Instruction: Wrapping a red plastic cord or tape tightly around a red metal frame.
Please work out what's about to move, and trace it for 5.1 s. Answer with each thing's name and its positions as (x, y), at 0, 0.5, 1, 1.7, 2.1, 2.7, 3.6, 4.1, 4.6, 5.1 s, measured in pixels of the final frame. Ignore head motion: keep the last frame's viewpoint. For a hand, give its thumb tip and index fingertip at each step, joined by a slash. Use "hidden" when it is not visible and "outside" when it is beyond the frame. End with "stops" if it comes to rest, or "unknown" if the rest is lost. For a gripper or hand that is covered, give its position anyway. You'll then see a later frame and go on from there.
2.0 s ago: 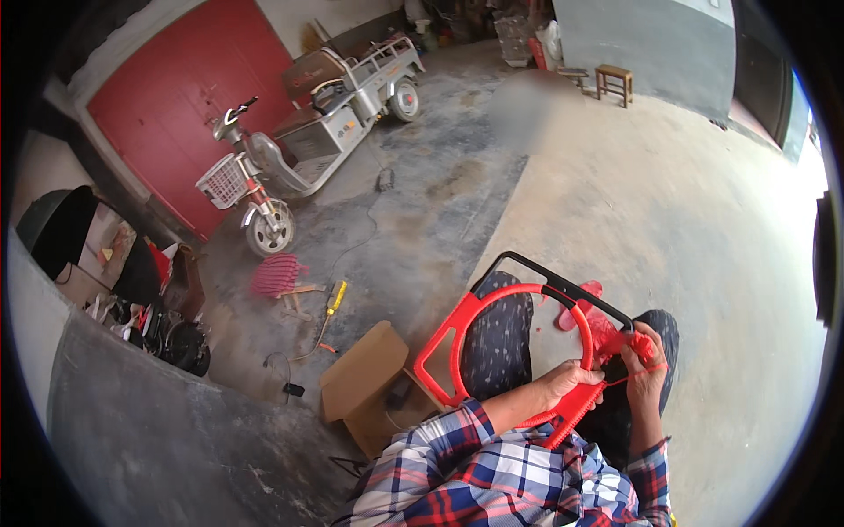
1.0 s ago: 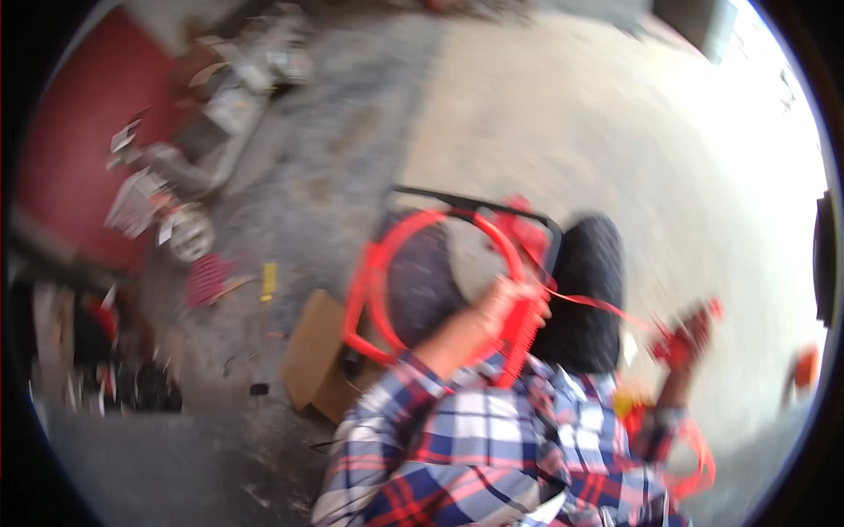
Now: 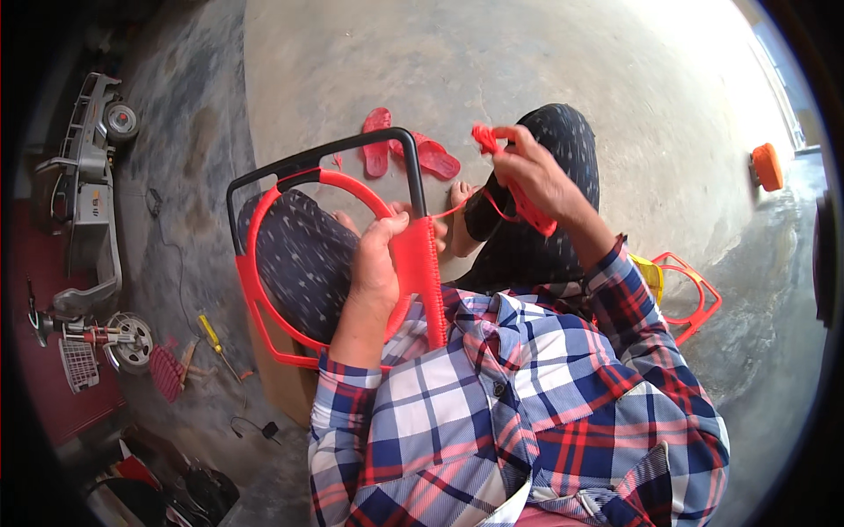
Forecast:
bundle of red plastic cord: (517, 184) (424, 161) (437, 170) (478, 224) (564, 188) (483, 238) (637, 225) (557, 191) (432, 150) (426, 165)
left hand: (406, 218)/(417, 206) (386, 218)/(382, 175) (412, 211)/(420, 198) (428, 214)/(429, 218) (421, 210)/(419, 211) (421, 224)/(416, 222) (412, 210)/(417, 209) (403, 209)/(412, 197) (392, 216)/(380, 173) (412, 209)/(417, 198)
right hand: (494, 163)/(487, 153) (419, 172)/(412, 137) (488, 197)/(485, 191) (469, 212)/(465, 204) (574, 162)/(566, 169) (453, 227)/(431, 188) (641, 200)/(619, 195) (552, 164)/(530, 149) (429, 164)/(429, 141) (483, 178)/(479, 173)

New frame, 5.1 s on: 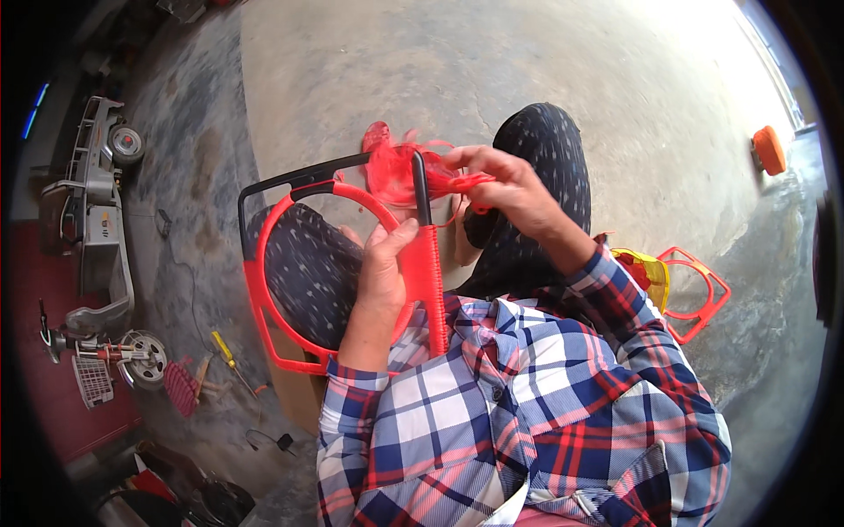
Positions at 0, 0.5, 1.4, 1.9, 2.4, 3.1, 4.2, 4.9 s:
bundle of red plastic cord: (419, 178) (622, 256) (426, 187) (514, 225) (568, 204) (491, 237) (396, 157) (651, 181)
left hand: (410, 221)/(414, 210) (419, 218)/(428, 223) (422, 224)/(424, 225) (419, 222)/(420, 220) (420, 221)/(421, 218) (410, 219)/(420, 211) (380, 223)/(395, 186) (423, 222)/(426, 224)
right hand: (475, 187)/(471, 183) (677, 237)/(657, 231) (422, 189)/(404, 161) (531, 219)/(516, 204) (565, 168)/(554, 164) (462, 219)/(468, 229) (447, 201)/(462, 172) (642, 137)/(625, 114)

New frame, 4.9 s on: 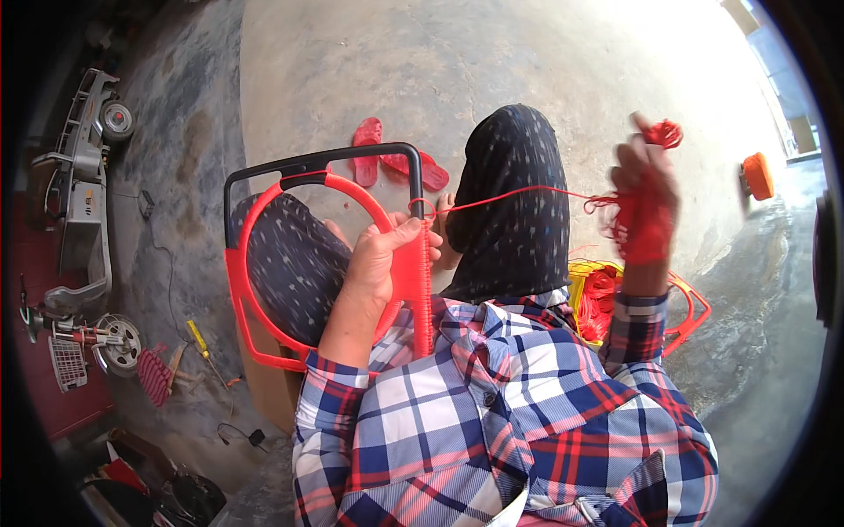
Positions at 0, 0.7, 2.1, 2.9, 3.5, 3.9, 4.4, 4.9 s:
bundle of red plastic cord: (646, 195) (569, 166) (620, 234) (573, 219) (596, 187) (440, 160) (403, 147) (545, 200)
left hand: (414, 221)/(417, 223) (403, 213)/(401, 217) (406, 206)/(413, 210) (408, 211)/(407, 201) (411, 203)/(413, 202) (404, 210)/(410, 205) (384, 211)/(407, 191) (424, 218)/(429, 219)
right hand: (641, 151)/(625, 128) (574, 132)/(560, 119) (638, 204)/(614, 190) (584, 178)/(578, 187) (624, 168)/(621, 174) (461, 162)/(453, 152) (453, 193)/(457, 158) (576, 214)/(563, 201)

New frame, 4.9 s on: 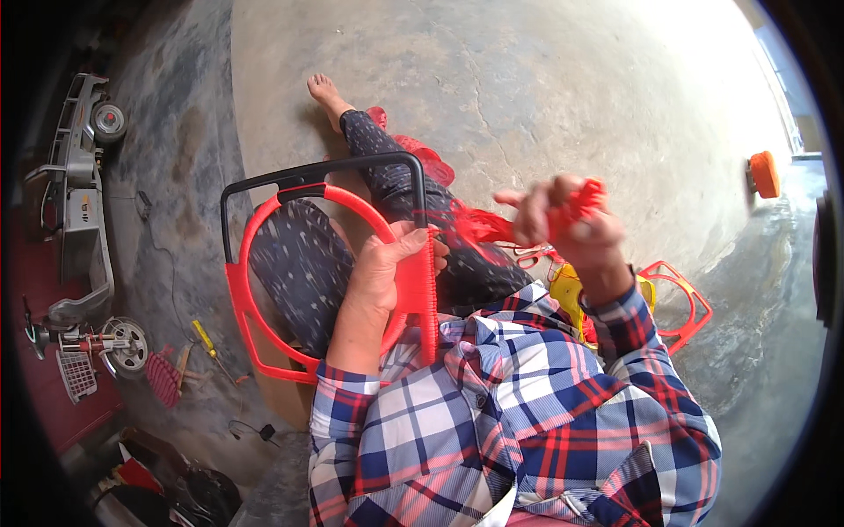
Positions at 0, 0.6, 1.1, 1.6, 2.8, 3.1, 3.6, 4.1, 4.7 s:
bundle of red plastic cord: (541, 217) (480, 210) (666, 167) (446, 234) (545, 220) (388, 175) (378, 168) (443, 193) (595, 204)
left hand: (420, 227)/(424, 226) (411, 220)/(421, 220) (401, 216)/(405, 218) (396, 228)/(396, 230) (380, 218)/(387, 214) (354, 222)/(343, 194) (362, 218)/(380, 190) (388, 213)/(400, 207) (400, 218)/(405, 223)
right hand: (571, 233)/(559, 217) (466, 228)/(455, 213) (672, 131)/(668, 138) (424, 226)/(404, 189) (539, 190)/(527, 187) (405, 185)/(391, 176) (416, 216)/(429, 196) (472, 163)/(455, 164) (632, 154)/(613, 162)

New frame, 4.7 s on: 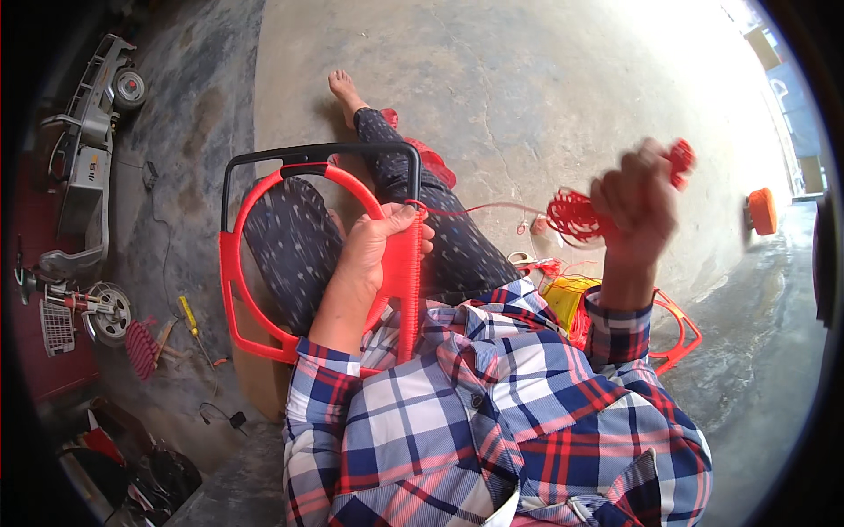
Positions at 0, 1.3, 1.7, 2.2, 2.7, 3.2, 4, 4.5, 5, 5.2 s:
bundle of red plastic cord: (607, 204) (442, 220) (427, 152) (625, 222) (487, 222) (512, 201) (390, 150) (665, 221) (483, 213) (499, 244)
left hand: (411, 209)/(415, 215) (404, 213)/(407, 220) (407, 208)/(412, 215) (399, 205)/(403, 213) (396, 201)/(402, 205) (391, 207)/(400, 201) (369, 194)/(404, 186) (402, 203)/(411, 207) (403, 199)/(410, 207) (398, 194)/(407, 201)
right hand: (644, 160)/(626, 165) (430, 226)/(413, 202) (431, 158)/(426, 145) (636, 188)/(628, 190) (469, 220)/(460, 217) (502, 182)/(493, 178) (430, 200)/(441, 193) (685, 174)/(671, 160) (465, 219)/(460, 208) (497, 245)/(491, 233)

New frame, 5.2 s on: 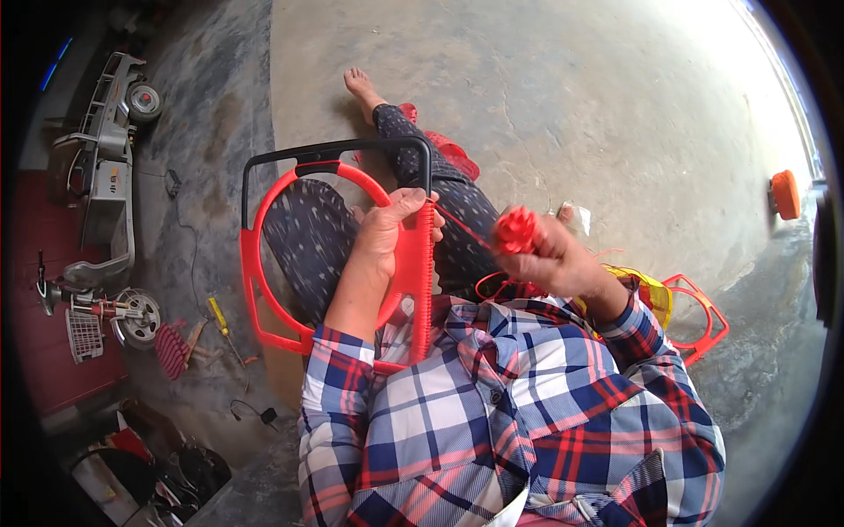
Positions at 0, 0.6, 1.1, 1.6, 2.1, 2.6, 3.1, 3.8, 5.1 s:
bundle of red plastic cord: (517, 237) (460, 211) (453, 197) (597, 286) (425, 148) (405, 143) (625, 293) (472, 255) (609, 245)
left hand: (415, 190)/(425, 196) (422, 207)/(426, 211) (418, 202)/(424, 205) (392, 188)/(400, 189) (385, 193)/(376, 175) (383, 187)/(413, 171) (423, 199)/(431, 202) (420, 202)/(424, 205) (373, 174)/(397, 176)
right hand: (514, 239)/(508, 227) (443, 199)/(428, 161) (490, 209)/(482, 188) (582, 253)/(577, 255) (449, 152)/(446, 142) (449, 180)/(457, 158) (657, 260)/(649, 250) (474, 249)/(459, 224) (632, 216)/(615, 217)

